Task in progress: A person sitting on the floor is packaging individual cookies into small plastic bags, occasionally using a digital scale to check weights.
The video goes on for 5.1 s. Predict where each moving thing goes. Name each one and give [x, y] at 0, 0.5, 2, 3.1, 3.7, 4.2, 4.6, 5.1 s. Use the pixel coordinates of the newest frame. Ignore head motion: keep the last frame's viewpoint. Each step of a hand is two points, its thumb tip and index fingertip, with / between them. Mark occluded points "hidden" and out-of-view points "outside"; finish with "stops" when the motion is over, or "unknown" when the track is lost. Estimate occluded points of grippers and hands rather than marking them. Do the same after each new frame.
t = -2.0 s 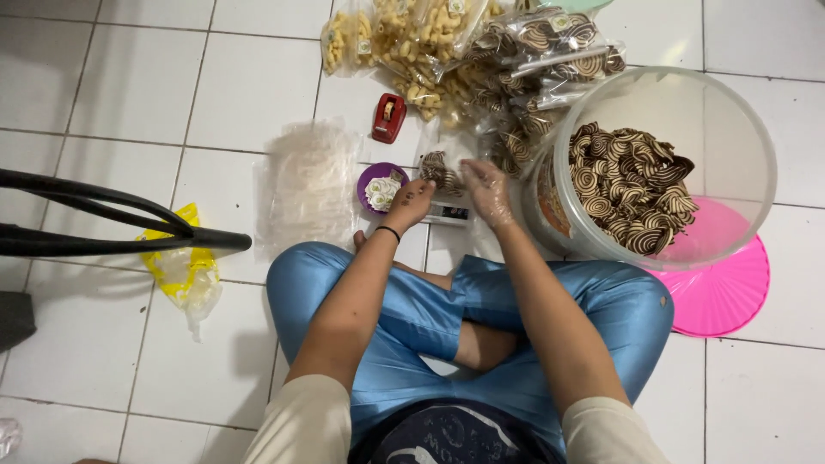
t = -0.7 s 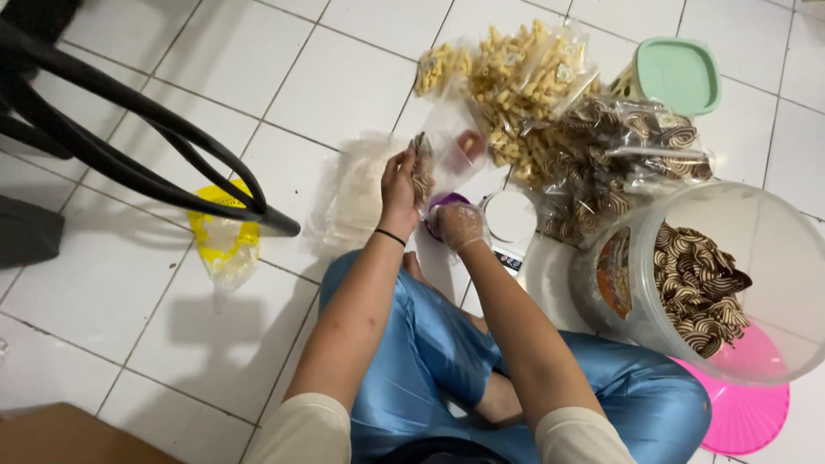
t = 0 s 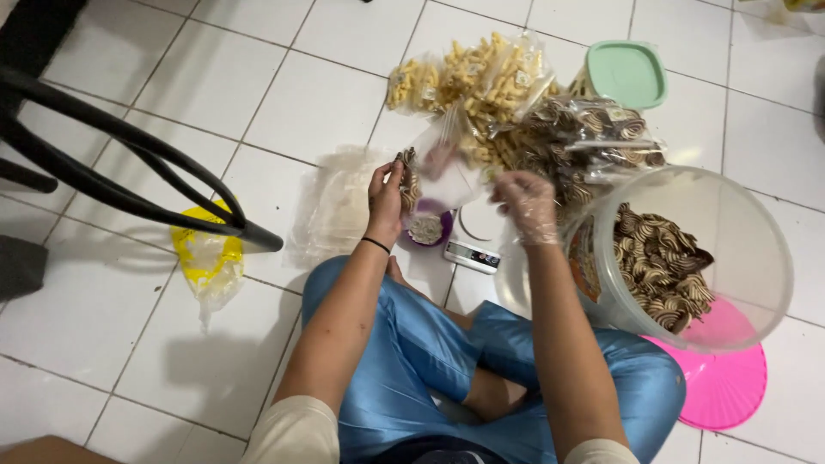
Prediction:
clear plastic bag of swirl cookies: [421, 178] [485, 214] [489, 242] [505, 272] [504, 282] [494, 282] [499, 278] [506, 279]
small paper label: [491, 175] [537, 211] hidden hidden hidden hidden hidden hidden
left hand: [397, 160]/[396, 164] [469, 198]/[459, 196] [479, 219]/[475, 226] [494, 247]/[500, 249] [490, 248]/[494, 257] [473, 233]/[479, 244] [487, 232]/[485, 252] [490, 257]/[494, 258]
right hand: [498, 179]/[497, 179] [539, 220]/[545, 217] [551, 242]/[538, 217] [540, 257]/[544, 264] [537, 258]/[537, 261] [519, 268]/[518, 269] [535, 264]/[535, 268] [534, 265]/[536, 266]

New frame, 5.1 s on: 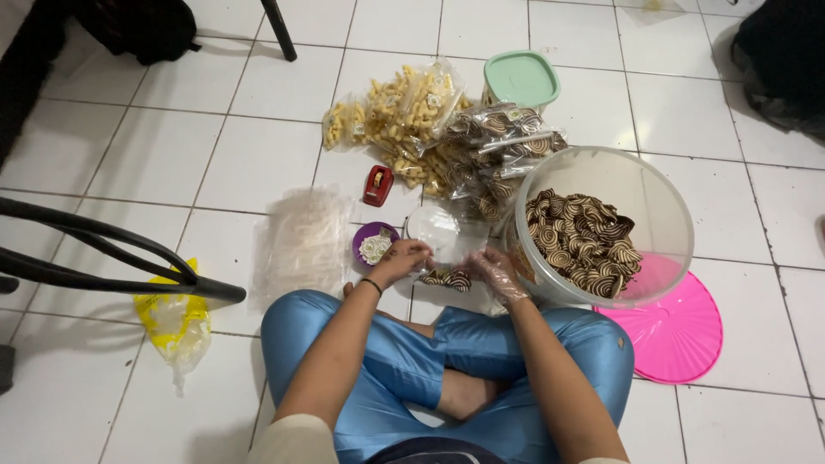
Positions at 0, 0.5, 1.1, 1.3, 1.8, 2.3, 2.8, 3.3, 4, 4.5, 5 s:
left hand: [429, 253]/[434, 254] [430, 251]/[433, 251] [427, 247]/[434, 243] [427, 247]/[434, 241] [416, 240]/[426, 241] [428, 250]/[427, 242] [432, 256]/[433, 248] [429, 250]/[432, 246] [422, 243]/[429, 235] [425, 246]/[429, 240] [428, 256]/[430, 247]
right hand: [470, 253]/[473, 254] [470, 250]/[473, 250] [472, 246]/[474, 244] [470, 251]/[470, 244] [478, 254]/[468, 246] [465, 253]/[468, 238] [467, 254]/[467, 248] [470, 252]/[471, 248] [473, 252]/[469, 243] [472, 251]/[470, 248] [462, 263]/[463, 256]

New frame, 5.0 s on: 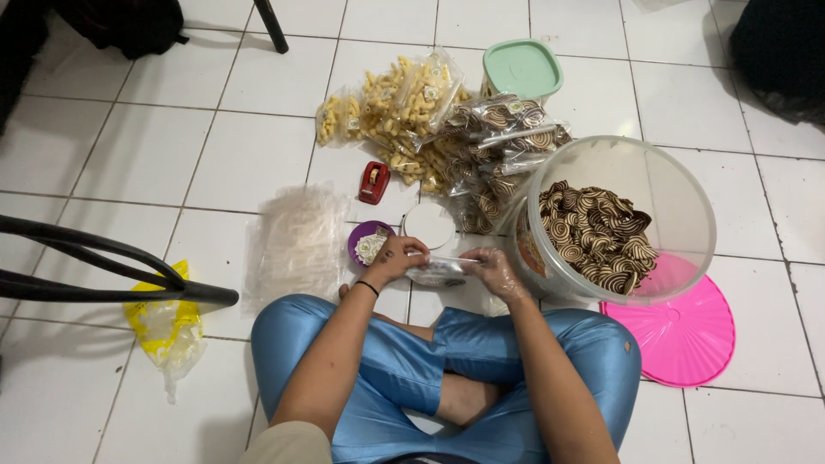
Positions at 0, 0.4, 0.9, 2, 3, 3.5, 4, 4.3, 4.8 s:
right hand: [462, 266]/[462, 259] [463, 259]/[463, 257] [475, 255]/[471, 248] [462, 259]/[463, 254] [465, 261]/[465, 252] [472, 251]/[469, 246] [469, 255]/[466, 247] [457, 268]/[456, 257] [468, 253]/[469, 249]

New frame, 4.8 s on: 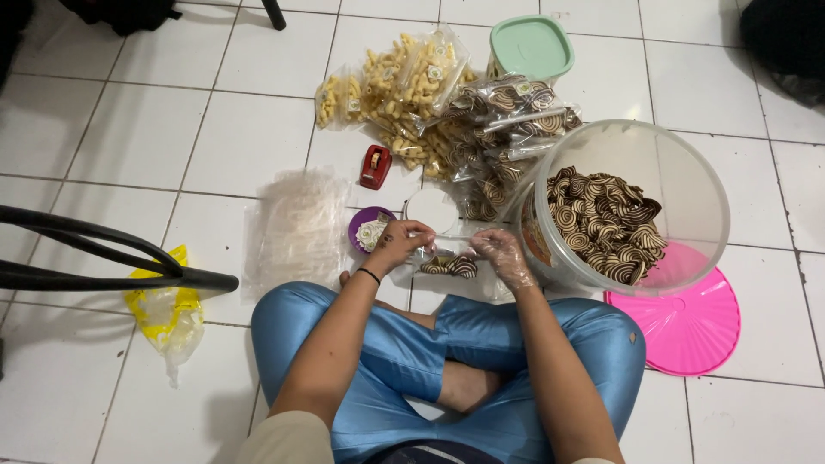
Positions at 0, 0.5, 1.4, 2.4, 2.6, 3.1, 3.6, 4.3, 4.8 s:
clear plastic bag of swirl cookies: [449, 260] [446, 254] [447, 264] [446, 263] [446, 263] [445, 264] [443, 268] [436, 243] [432, 243]
left hand: [434, 240]/[437, 233] [420, 238]/[431, 231] [432, 248]/[435, 240] [434, 249]/[436, 236] [434, 252]/[435, 247] [434, 251]/[437, 248] [433, 252]/[434, 246] [410, 210]/[407, 210] [378, 180]/[372, 182]
right hand: [470, 240]/[472, 236] [474, 246]/[467, 237] [462, 250]/[463, 246] [459, 255]/[457, 247] [458, 256]/[459, 251] [454, 259]/[454, 256] [453, 262]/[454, 259] [450, 232]/[451, 232] [444, 233]/[443, 232]

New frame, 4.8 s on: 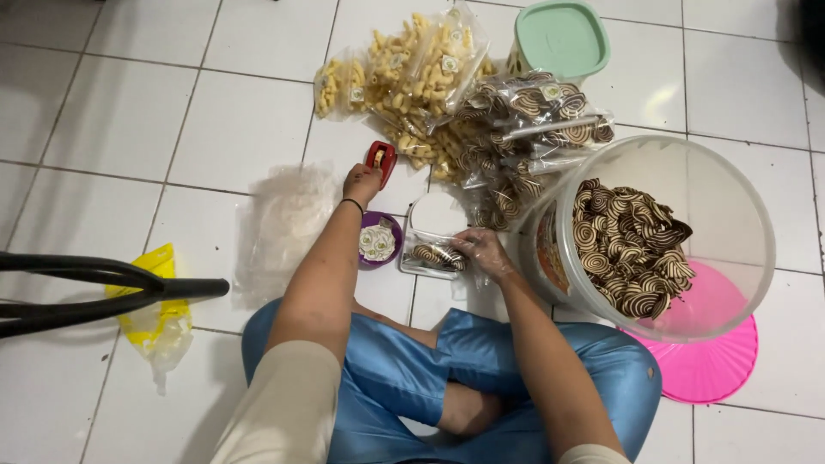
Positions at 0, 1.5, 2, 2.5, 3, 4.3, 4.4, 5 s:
clear plastic bag of swirl cookies: [437, 254] [439, 260] [454, 276] [455, 271] [457, 277] [457, 287] stops
left hand: [379, 171]/[373, 172] [396, 197]/[400, 186] [447, 260]/[445, 252] [440, 254]/[437, 243] [446, 266]/[429, 234] [446, 275]/[449, 273] [446, 274]/[447, 275] [445, 281]/[445, 283]
right hand: [451, 243]/[450, 242] [456, 251]/[456, 251] [466, 267]/[468, 264] [471, 260]/[474, 258] [465, 268]/[466, 263] [461, 279]/[461, 272] [459, 280]/[459, 273] [461, 286]/[457, 279]

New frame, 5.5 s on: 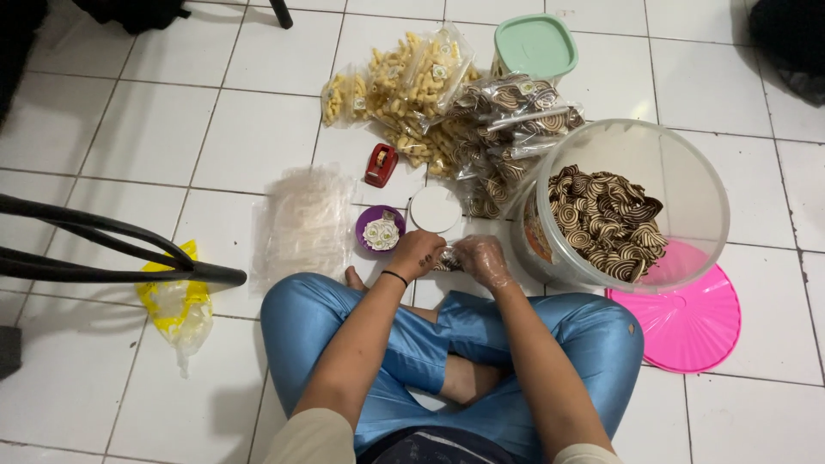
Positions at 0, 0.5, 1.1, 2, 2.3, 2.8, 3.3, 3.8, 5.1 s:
clear plastic bag of swirl cookies: [450, 258] [439, 232] [517, 76] [484, 97] [474, 92] stops
empty clear plastic bag: hidden hidden hidden hidden hidden [320, 214] [305, 221] [311, 214] [317, 205]
left hand: [440, 246]/[441, 251] [422, 225]/[424, 228] [502, 85]/[508, 80] [462, 117]/[473, 85] [416, 166]/[419, 162] [307, 170]/[310, 167] [313, 182]/[317, 180] [304, 181]/[305, 181] [277, 161]/[269, 175]
right hand: [456, 251]/[452, 249] [467, 241]/[468, 241] [456, 254]/[458, 255] [456, 254]/[458, 257] [458, 258]/[458, 257] [387, 240]/[383, 233] [326, 238]/[326, 228] [331, 223]/[329, 218] [342, 190]/[337, 186]

